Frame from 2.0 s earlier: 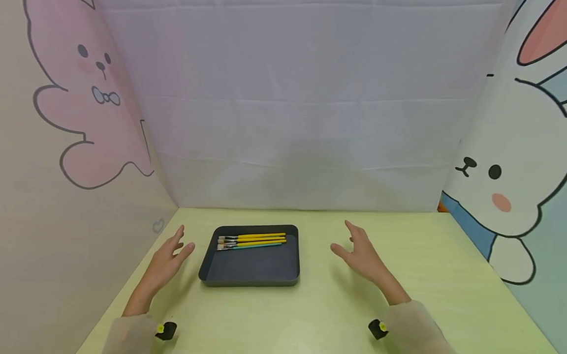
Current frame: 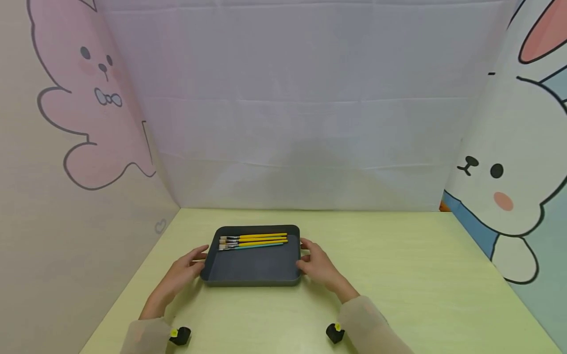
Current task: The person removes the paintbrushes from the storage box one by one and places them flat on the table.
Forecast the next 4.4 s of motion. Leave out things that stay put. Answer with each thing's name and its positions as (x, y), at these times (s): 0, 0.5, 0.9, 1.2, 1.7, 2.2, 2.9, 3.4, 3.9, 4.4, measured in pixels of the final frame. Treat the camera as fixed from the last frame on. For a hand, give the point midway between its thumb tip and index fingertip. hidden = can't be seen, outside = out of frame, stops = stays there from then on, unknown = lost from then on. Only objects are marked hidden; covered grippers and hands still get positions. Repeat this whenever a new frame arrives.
dark gray tray: (253, 257) (253, 256) (255, 256) (261, 257) (276, 260) (291, 263) (309, 269) (313, 276) (313, 279) (313, 280)
left hand: (205, 255) (206, 256) (207, 255) (213, 256) (228, 259) (241, 260) (258, 268) (260, 273) (260, 277) (266, 276)
right hand: (297, 252) (298, 252) (298, 252) (304, 253) (320, 256) (336, 259) (355, 267) (360, 275) (360, 279) (349, 264)

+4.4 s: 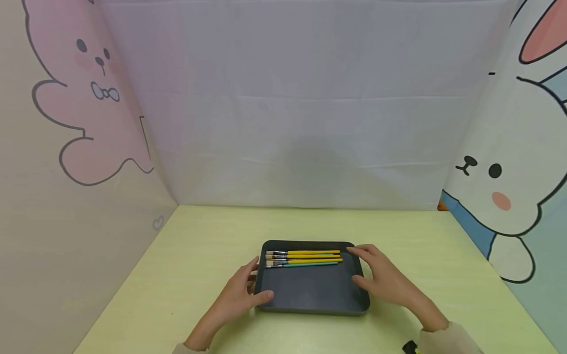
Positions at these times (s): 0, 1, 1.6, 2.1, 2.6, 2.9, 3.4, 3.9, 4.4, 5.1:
thin teal paintbrush: (306, 265) (306, 265) (296, 268) (298, 270) (300, 271) (301, 268) (320, 252) (364, 238) (388, 243) (395, 251)
right hand: (348, 262) (302, 264) (301, 267) (302, 270) (304, 268) (308, 265) (326, 248) (370, 239) (393, 244) (400, 251)

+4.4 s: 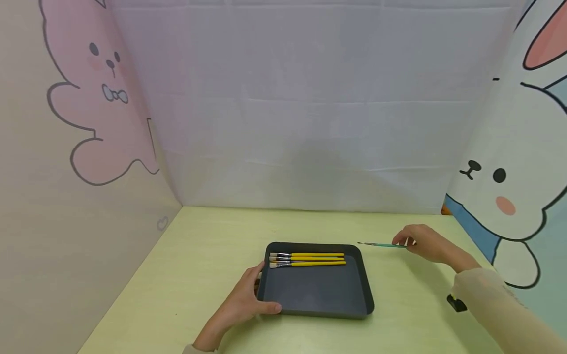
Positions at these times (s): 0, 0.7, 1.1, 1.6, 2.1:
thin teal paintbrush: (392, 246) (400, 254) stops

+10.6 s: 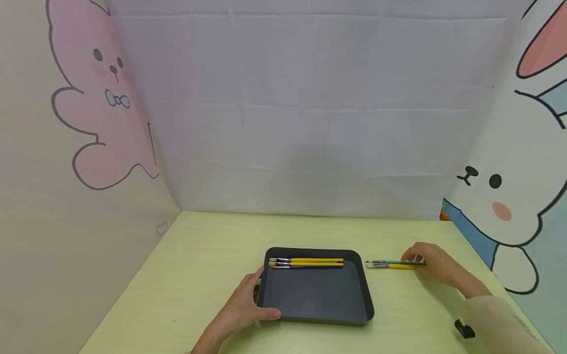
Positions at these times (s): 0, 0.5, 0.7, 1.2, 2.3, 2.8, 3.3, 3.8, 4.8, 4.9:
right hand: (406, 264) (399, 260) (394, 258) (370, 248) (319, 257) (311, 264) (307, 269) (308, 272) stops

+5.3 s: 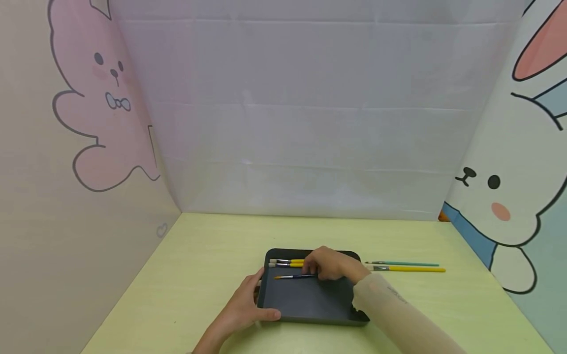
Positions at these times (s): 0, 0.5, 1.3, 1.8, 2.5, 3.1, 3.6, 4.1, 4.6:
dark-handled paintbrush with orange tip: (307, 276) (313, 266) (357, 255) (375, 257) (393, 257) (403, 268) stops
right hand: (312, 275) (318, 264) (362, 256) (380, 259) (397, 260) (410, 270) (411, 272) (405, 265) (390, 261)

